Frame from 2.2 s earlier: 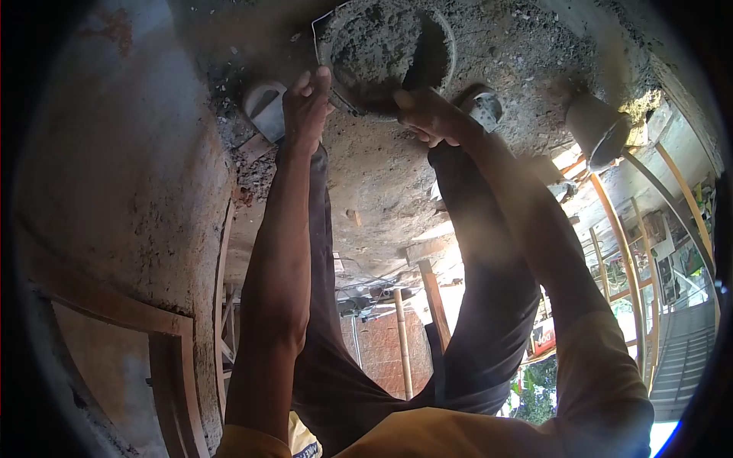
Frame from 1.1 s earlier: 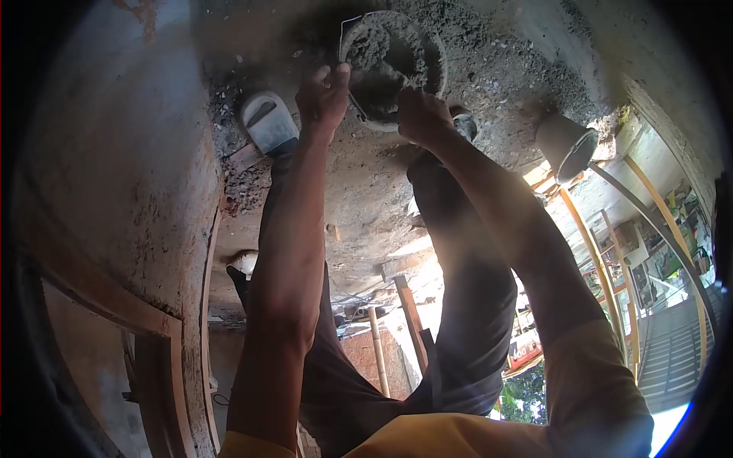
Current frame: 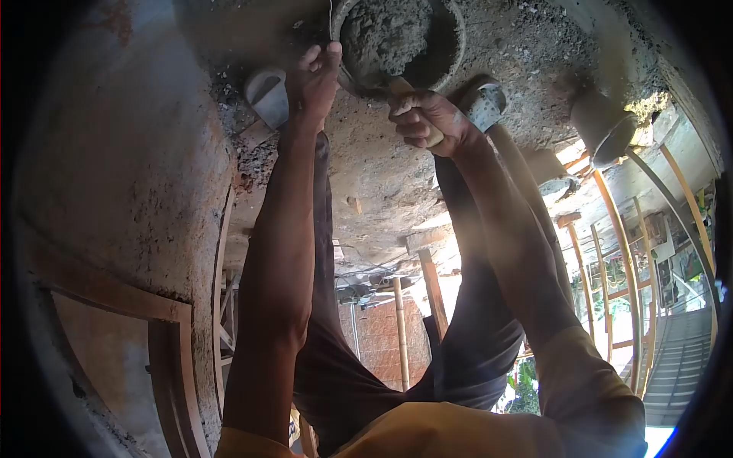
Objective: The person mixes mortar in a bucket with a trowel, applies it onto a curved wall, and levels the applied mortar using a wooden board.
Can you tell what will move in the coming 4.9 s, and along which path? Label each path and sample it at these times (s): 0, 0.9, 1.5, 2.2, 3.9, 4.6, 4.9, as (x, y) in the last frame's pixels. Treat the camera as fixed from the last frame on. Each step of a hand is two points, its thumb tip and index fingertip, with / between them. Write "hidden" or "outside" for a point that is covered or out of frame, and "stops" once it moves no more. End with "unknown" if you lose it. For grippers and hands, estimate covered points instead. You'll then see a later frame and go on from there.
mortar bucket with wire handle: (397, 42) (404, 40) (399, 37) (379, 41) hidden hidden hidden
wooden-handled trowel: (395, 74) (432, 43) (416, 46) (431, 56) hidden hidden hidden
left hand: (341, 47)/(328, 53) (354, 43)/(343, 47) (343, 41)/(325, 43) (346, 58)/(323, 56) outside unknown
right hand: (402, 105)/(404, 105) (459, 69)/(450, 60) (427, 89)/(427, 85) (477, 106)/(482, 84) unknown

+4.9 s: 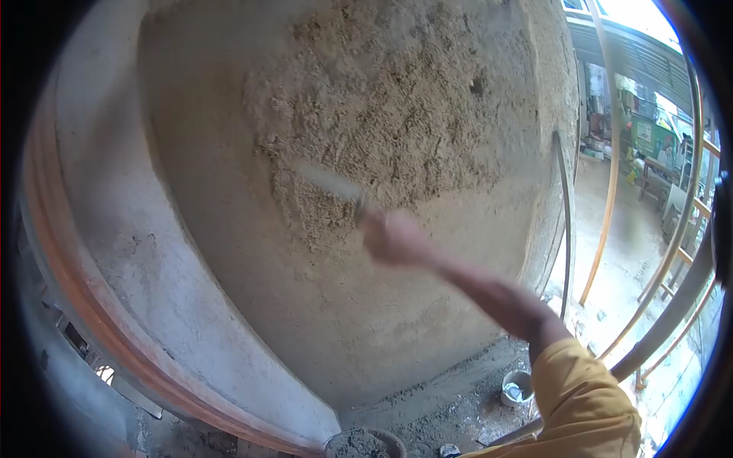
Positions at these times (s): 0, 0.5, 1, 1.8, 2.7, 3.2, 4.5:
mortar bucket with wire handle: (364, 444) (402, 441) (387, 437) (388, 438) (405, 421) hidden (370, 448)
wooden-handled trowel: (346, 192) (412, 445) (528, 168) (392, 359) (578, 123) hidden (376, 362)
left hand: (370, 445)/(359, 447) (381, 453)/(369, 455) (377, 446)/(363, 446) (382, 442)/(364, 445) (407, 424)/(385, 425) unknown
right hand: (378, 226)/(370, 214) outside (523, 211)/(514, 196) (422, 368)/(420, 364) (570, 144)/(560, 139) unknown

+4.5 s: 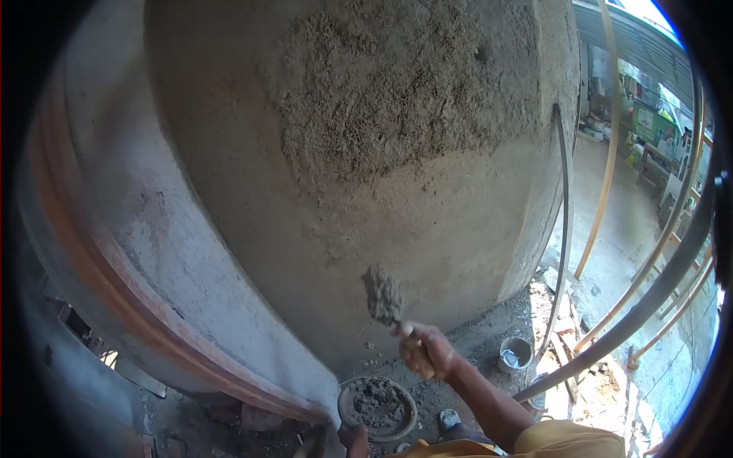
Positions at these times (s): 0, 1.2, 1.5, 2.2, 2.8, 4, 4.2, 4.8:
mortar bucket with wire handle: (377, 409) (381, 419) (388, 408) (359, 428) (353, 434) (367, 415) (361, 422) (348, 410)
wooden-handled trowel: (389, 309) (390, 424) (389, 424) (370, 156) (318, 144) (365, 375) (378, 211) outside
left hand: (357, 430)/(346, 424) (358, 429)/(352, 422) (365, 427)/(361, 417) (338, 440)/(328, 439) (338, 443)/(328, 440) (353, 432)/(346, 426) (348, 433)/(340, 431) (345, 418)/(336, 417)
right hand: (411, 334)/(397, 336) (406, 433)/(405, 430) (402, 433)/(399, 436) (362, 223)/(351, 200) (339, 180)/(338, 167) (387, 384)/(373, 390) (401, 246)/(379, 246) outside

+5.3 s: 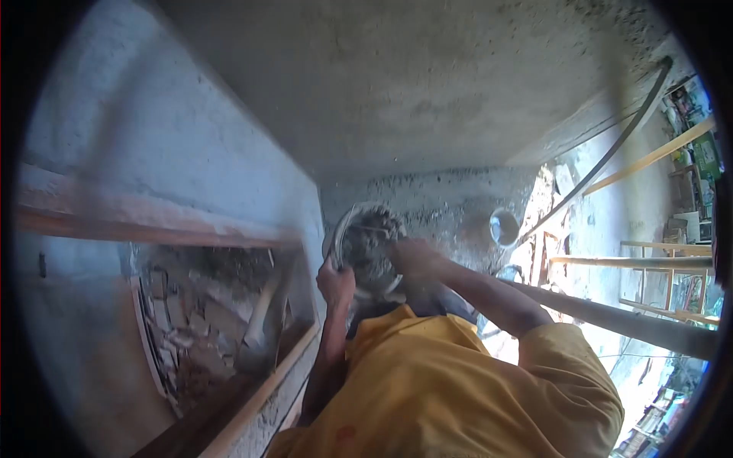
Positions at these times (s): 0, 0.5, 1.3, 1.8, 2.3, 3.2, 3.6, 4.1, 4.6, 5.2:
mortar bucket with wire handle: (369, 248) (386, 248) (326, 269) (326, 275) (359, 262) (345, 267) (319, 270) (328, 265) (388, 249) (407, 256)
wooden-handled trowel: (380, 234) (383, 273) hidden hidden (373, 259) (341, 215) hidden (326, 187) (401, 248) (416, 283)
left hand: (342, 270)/(335, 254) (358, 275)/(352, 258) (301, 283)/(294, 279) (299, 290)/(289, 282) (333, 282)/(327, 268) (327, 295)/(319, 282) (309, 284)/(300, 274) (310, 283)/(299, 276) (355, 265)/(350, 242) (375, 274)/(366, 250)
right hand: (397, 267)/(397, 261) (399, 281)/(389, 287) unknown

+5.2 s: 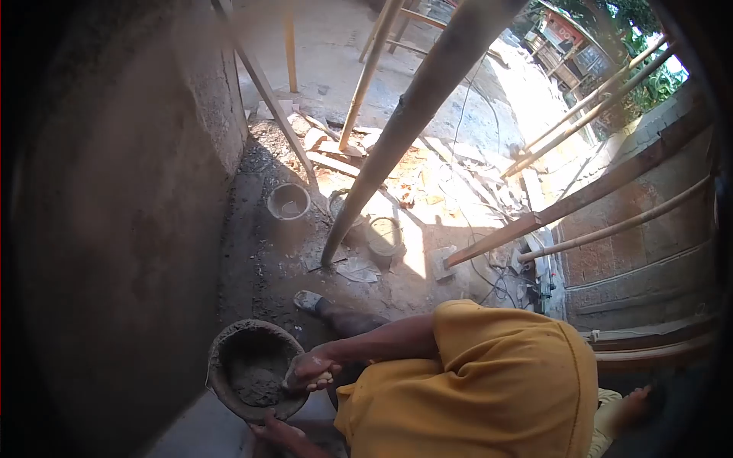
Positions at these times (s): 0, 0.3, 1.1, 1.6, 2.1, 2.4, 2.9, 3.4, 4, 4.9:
mortar bucket with wire handle: (258, 370) (260, 370) (251, 403) (248, 446) (247, 438) (257, 422) (243, 398) (254, 424) (264, 437) (257, 400)
wooden-handled trowel: (275, 386) (280, 369) (186, 440) hidden hidden (248, 424) (264, 428) hidden hidden (255, 375)
left hand: (268, 411)/(248, 406) (265, 407)/(255, 406) (252, 424)/(245, 426) (249, 447)/(245, 450) (246, 441)/(242, 445) (250, 432)/(244, 435) (262, 426)/(254, 431) (272, 443)/(268, 449) (273, 449)/(271, 456) (273, 427)/(253, 424)
right hand: (295, 386)/(305, 388) (301, 376)/(306, 379) (210, 436)/(207, 439) unknown

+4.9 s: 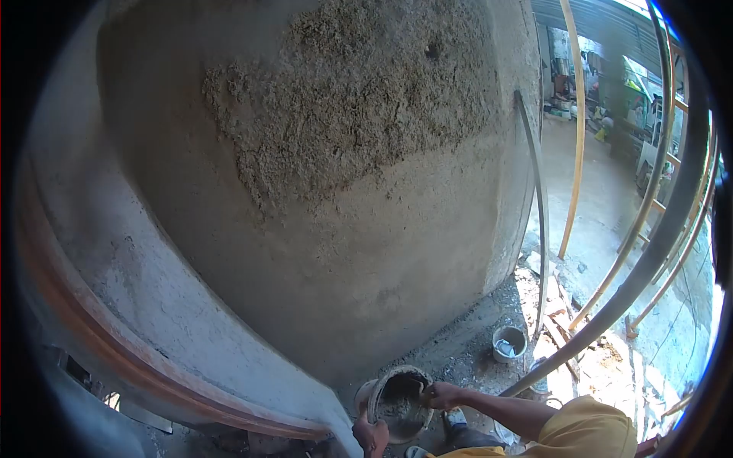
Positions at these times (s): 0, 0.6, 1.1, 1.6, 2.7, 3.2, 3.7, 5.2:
mortar bucket with wire handle: (399, 403) (385, 386) (353, 418) hidden (364, 401) (341, 428) hidden (406, 435)
wooden-handled trowel: (412, 395) (391, 392) (564, 4) hidden (367, 412) (305, 160) hidden (417, 432)
left hand: (384, 422)/(372, 410) (370, 415)/(353, 401) (347, 429)/(336, 428) unknown
right hand: (422, 411)/(422, 410) (420, 398)/(400, 401) (522, 33)/(518, 34) unknown

